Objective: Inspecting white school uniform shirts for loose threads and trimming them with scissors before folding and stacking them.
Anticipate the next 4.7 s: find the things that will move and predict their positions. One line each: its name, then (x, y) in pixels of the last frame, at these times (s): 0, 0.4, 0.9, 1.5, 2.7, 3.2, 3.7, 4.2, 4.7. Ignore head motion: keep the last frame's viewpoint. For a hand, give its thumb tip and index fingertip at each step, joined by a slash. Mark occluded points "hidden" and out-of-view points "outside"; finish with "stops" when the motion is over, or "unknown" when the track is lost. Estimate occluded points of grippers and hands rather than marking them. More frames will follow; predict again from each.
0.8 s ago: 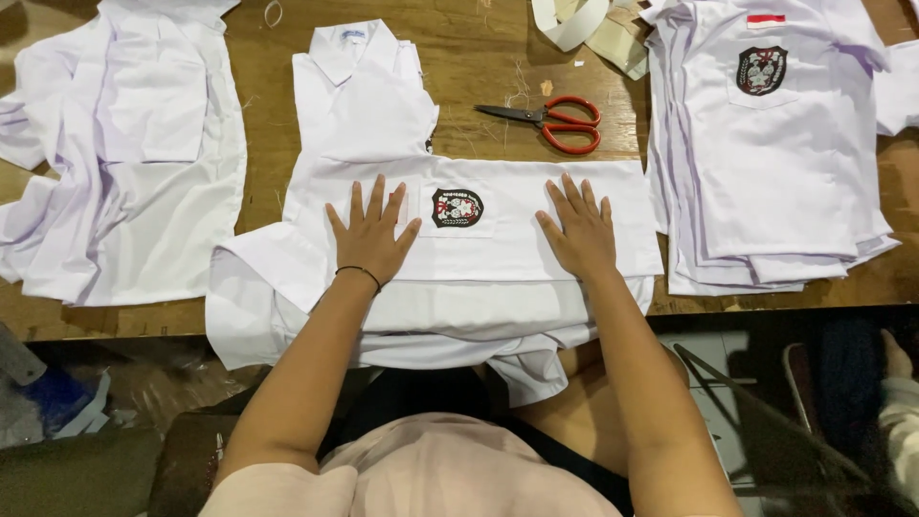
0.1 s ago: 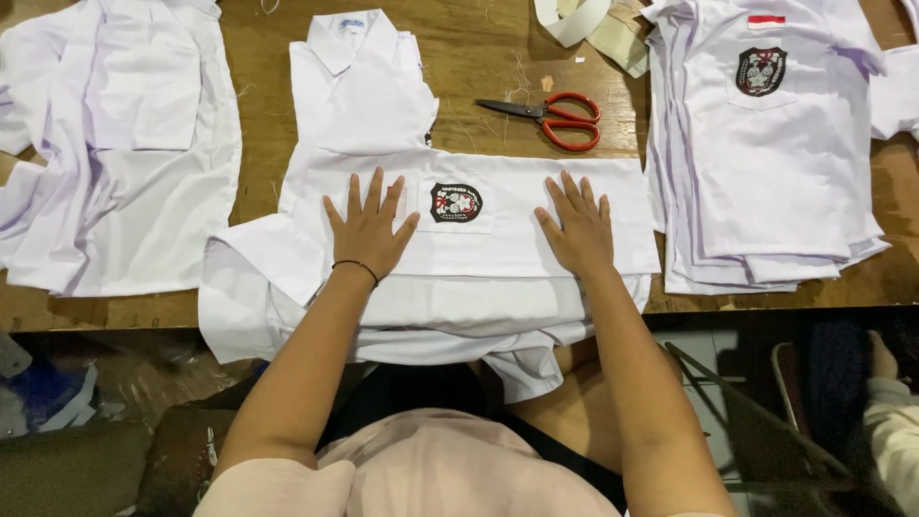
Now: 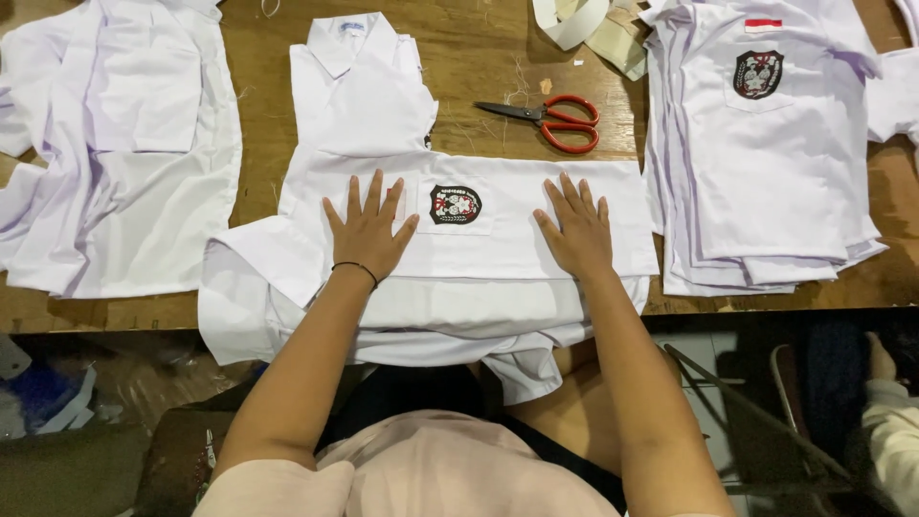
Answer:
right hand: (536, 210)/(547, 186) (535, 209)/(548, 185) (536, 209)/(547, 186) (536, 208)/(547, 184) (536, 208)/(547, 184) (542, 209)/(554, 184) (608, 207)/(632, 184) (502, 216)/(512, 185) (606, 201)/(627, 178)

